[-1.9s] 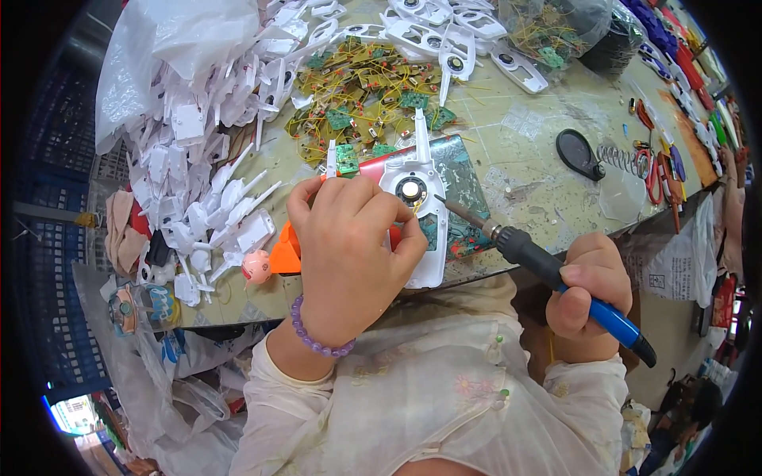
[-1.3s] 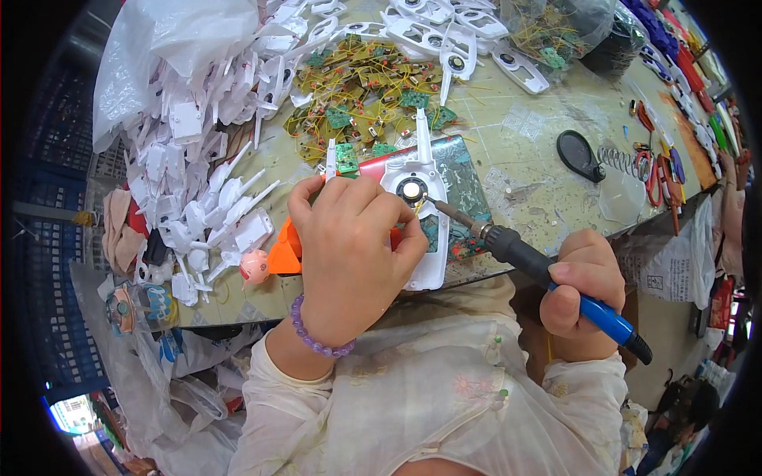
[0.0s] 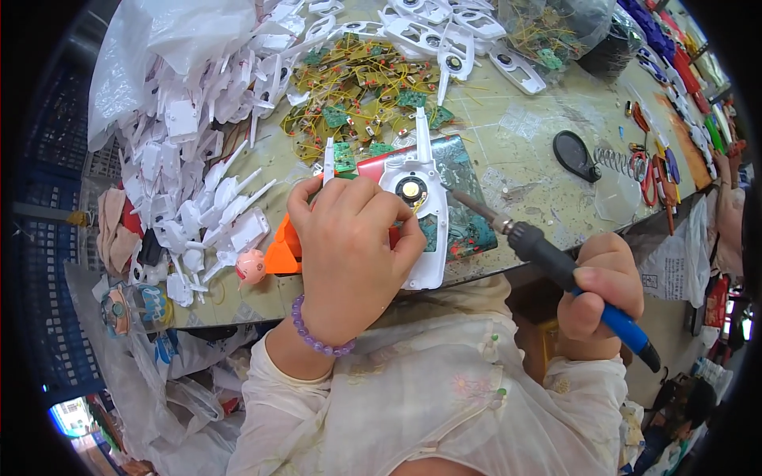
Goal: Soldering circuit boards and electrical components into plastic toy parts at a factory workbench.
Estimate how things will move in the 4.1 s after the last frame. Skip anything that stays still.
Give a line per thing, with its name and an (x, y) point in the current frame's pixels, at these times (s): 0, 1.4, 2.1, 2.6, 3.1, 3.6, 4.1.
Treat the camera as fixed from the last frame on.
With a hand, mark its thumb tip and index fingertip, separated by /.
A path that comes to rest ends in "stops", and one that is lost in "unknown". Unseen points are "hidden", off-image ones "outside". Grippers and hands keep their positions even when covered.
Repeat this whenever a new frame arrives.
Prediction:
blue and black soldering iron: (557, 265) (639, 174) stops
white toy front shell with speaker: (419, 212) (419, 208) (394, 226) (416, 244) (353, 286) (349, 276) (342, 302)
white toy back shell with antenna: (330, 169) (330, 169) (352, 228) (361, 258) (357, 269) (360, 299) (350, 289)
green circuit board with yellow wires: hidden (351, 186) (350, 177) (369, 304) (363, 324) (319, 280) (321, 265)
left hand: (402, 219)/(397, 225) (352, 201)/(343, 190) (347, 258)/(380, 250) (370, 304)/(376, 276) (368, 300)/(371, 264) (354, 337)/(371, 268) (339, 286)/(348, 255)
right hand: (560, 302)/(579, 271) (599, 212)/(599, 209) (432, 296)/(440, 277) (454, 272)/(437, 277) (407, 306)/(374, 319) (388, 294)/(371, 312) (364, 343)/(357, 358)

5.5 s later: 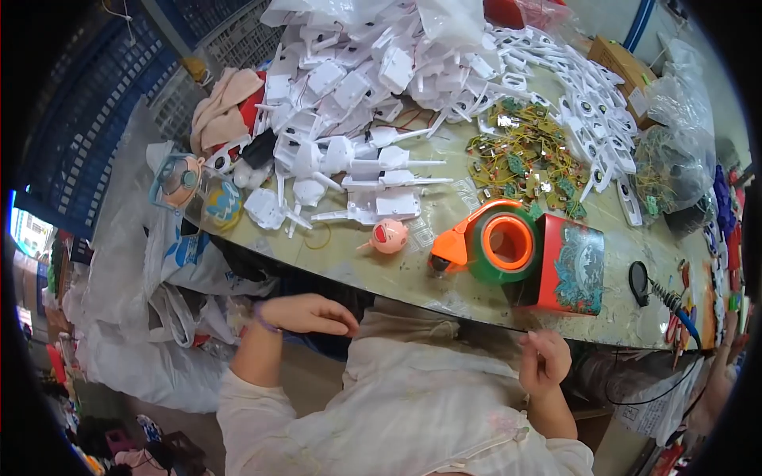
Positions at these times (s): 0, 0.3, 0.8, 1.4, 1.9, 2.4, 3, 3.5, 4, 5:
white toy back shell with antenna: (337, 156) (346, 150) (338, 121) (497, 232) (522, 251) stops
white toy front shell with speaker: (601, 170) (601, 170) (601, 170) (601, 170) (603, 168) (605, 258) (607, 312) stops
green circuit board with yellow wires: hidden hidden hidden hidden hidden hidden hidden (569, 219) (578, 238) (573, 252)
left hand: (343, 325)/(353, 322) (332, 162)/(348, 135) (328, 140)/(328, 73) (482, 212)/(489, 177) (487, 205)/(493, 179) (458, 140)/(454, 136) (493, 132)/(492, 129) (546, 232)/(564, 231) (531, 237)/(544, 244) (514, 287)/(537, 282)
right hand: (528, 342)/(529, 336) (525, 345)/(526, 339) (526, 336)/(531, 328) (534, 268)/(534, 259) (589, 196)/(582, 187) (620, 219)/(621, 211) (591, 228)/(596, 213) (591, 228)/(580, 208) (591, 249)/(591, 224) (548, 297)/(556, 291)

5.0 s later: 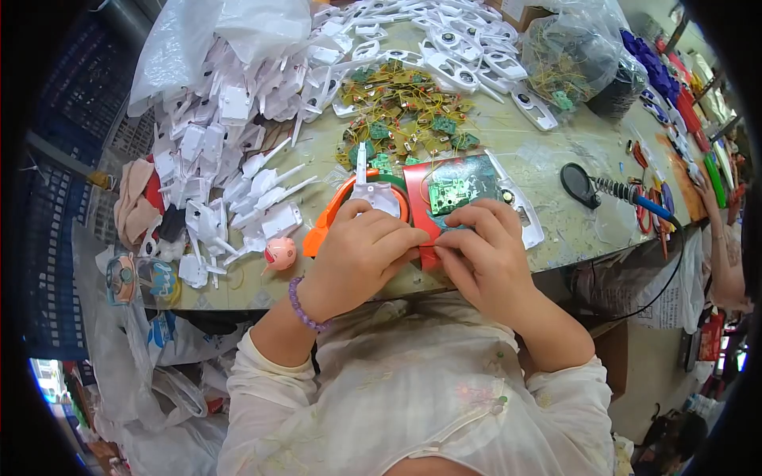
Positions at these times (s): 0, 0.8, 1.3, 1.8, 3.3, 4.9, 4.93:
blue and black soldering iron: (630, 194) (630, 194) (630, 194) (630, 194) (633, 197) (528, 282) (528, 280)
green circuit board with yellow wires: (451, 194) (446, 195) (443, 200) (440, 206) stops
left hand: (405, 256)/(421, 242) (418, 234)/(414, 225) (424, 241)/(428, 222) (420, 238)/(425, 227) stops
right hand: (444, 252)/(446, 243) (456, 206)/(466, 184) (455, 214)/(450, 163) (526, 236)/(532, 220) (655, 191)/(652, 191) (579, 328)/(562, 306) (579, 324)/(563, 304)

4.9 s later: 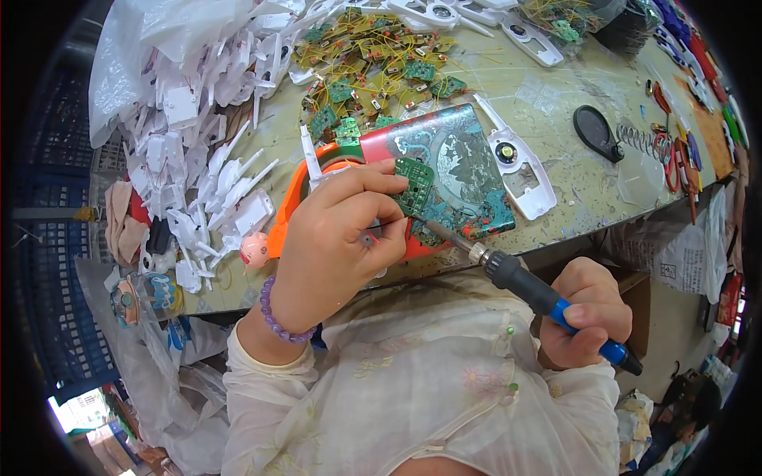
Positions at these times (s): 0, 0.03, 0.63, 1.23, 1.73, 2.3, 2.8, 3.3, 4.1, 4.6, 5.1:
blue and black soldering iron: (529, 287) (529, 285) (557, 271) (585, 252) (580, 257) (561, 266) (558, 263) (554, 260) (552, 248) (568, 256) (721, 251)
left hand: (394, 220)/(391, 213) (394, 220)/(391, 213) (393, 221)/(389, 216) (380, 239)/(380, 213) (392, 225)/(387, 220) (399, 212)/(392, 206) (397, 213)/(393, 208) (398, 213)/(391, 208) (398, 217)/(394, 212) (400, 215)/(396, 208) (405, 216)/(395, 213)
right hand: (589, 354)/(573, 315) (590, 348)/(575, 313) (633, 302)/(608, 293) (649, 281)/(621, 271) (630, 284)/(612, 269) (635, 290)/(607, 276) (622, 287)/(592, 274) (619, 288)/(596, 265) (621, 250)/(594, 256) (631, 288)/(610, 272) (740, 274)/(731, 266)

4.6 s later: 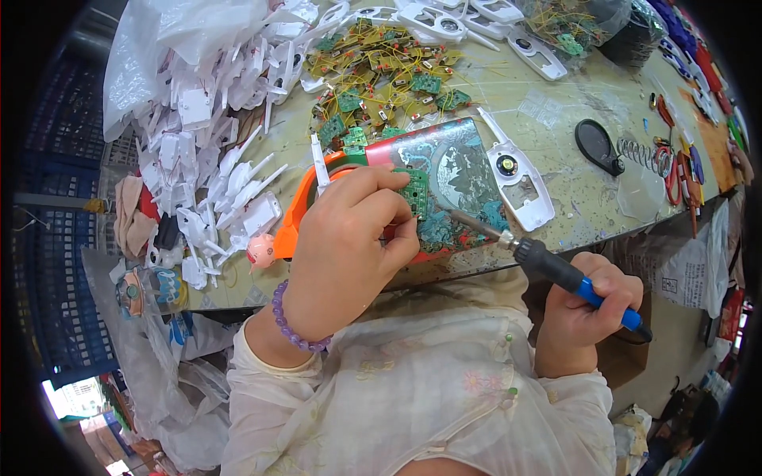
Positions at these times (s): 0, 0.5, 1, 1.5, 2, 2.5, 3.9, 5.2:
blue and black soldering iron: (554, 268) (718, 265) (671, 174) (666, 174) (666, 174) (666, 174) (666, 174) (698, 200)
white toy front shell with speaker: (514, 176) (514, 176) (514, 176) (514, 176) (514, 176) hidden (521, 176) (429, 203)
green circuit board with yellow wires: (413, 192) (414, 194) (415, 190) (318, 212) (298, 230) (295, 229) hidden hidden
left hand: (400, 224)/(396, 218) (404, 225)/(395, 222) (433, 200)/(405, 163) (319, 228)/(312, 173) (310, 240)/(298, 187) (309, 237)/(300, 188) (358, 240)/(349, 220) (399, 234)/(394, 221)
right hand: (622, 301)/(602, 285) (738, 289)/(729, 281) (666, 169)/(673, 169) (454, 253)/(452, 228) (366, 246)/(361, 214) (372, 226)/(354, 181) (539, 179)/(545, 169) (718, 209)/(710, 205)

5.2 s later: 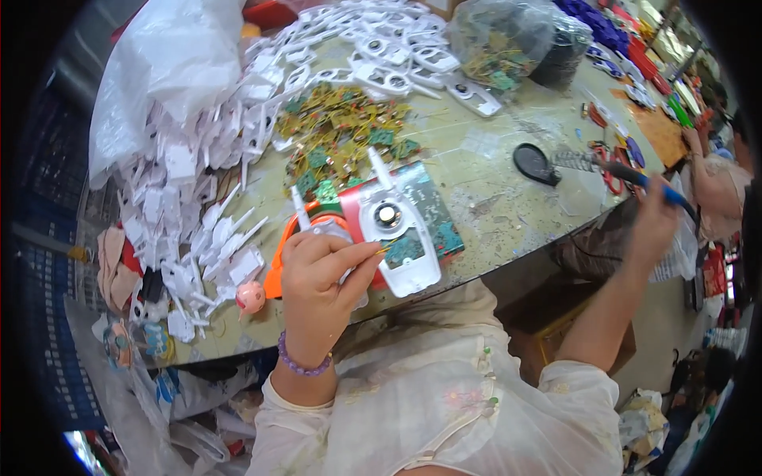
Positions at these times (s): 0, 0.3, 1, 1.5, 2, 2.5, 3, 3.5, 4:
blue and black soldering iron: (633, 177) (625, 248) (492, 250) (484, 250) (479, 250) (477, 236) (524, 251) (532, 251) (522, 249)
left hand: (373, 260)/(367, 249) (376, 238)/(372, 233) (376, 238)/(374, 235) (375, 238)/(373, 239) (377, 239)/(374, 239) (376, 238)/(374, 240) (375, 238)/(372, 237) (372, 249)/(367, 235) (377, 232)/(371, 231)
right hand: (656, 177)/(649, 178) (664, 267)/(665, 257) (534, 276)/(541, 252) (526, 275)/(532, 254) (521, 272)/(527, 252) (501, 242)/(515, 232) (586, 269)/(573, 250) (591, 257)/(579, 249) (583, 266)/(575, 249)

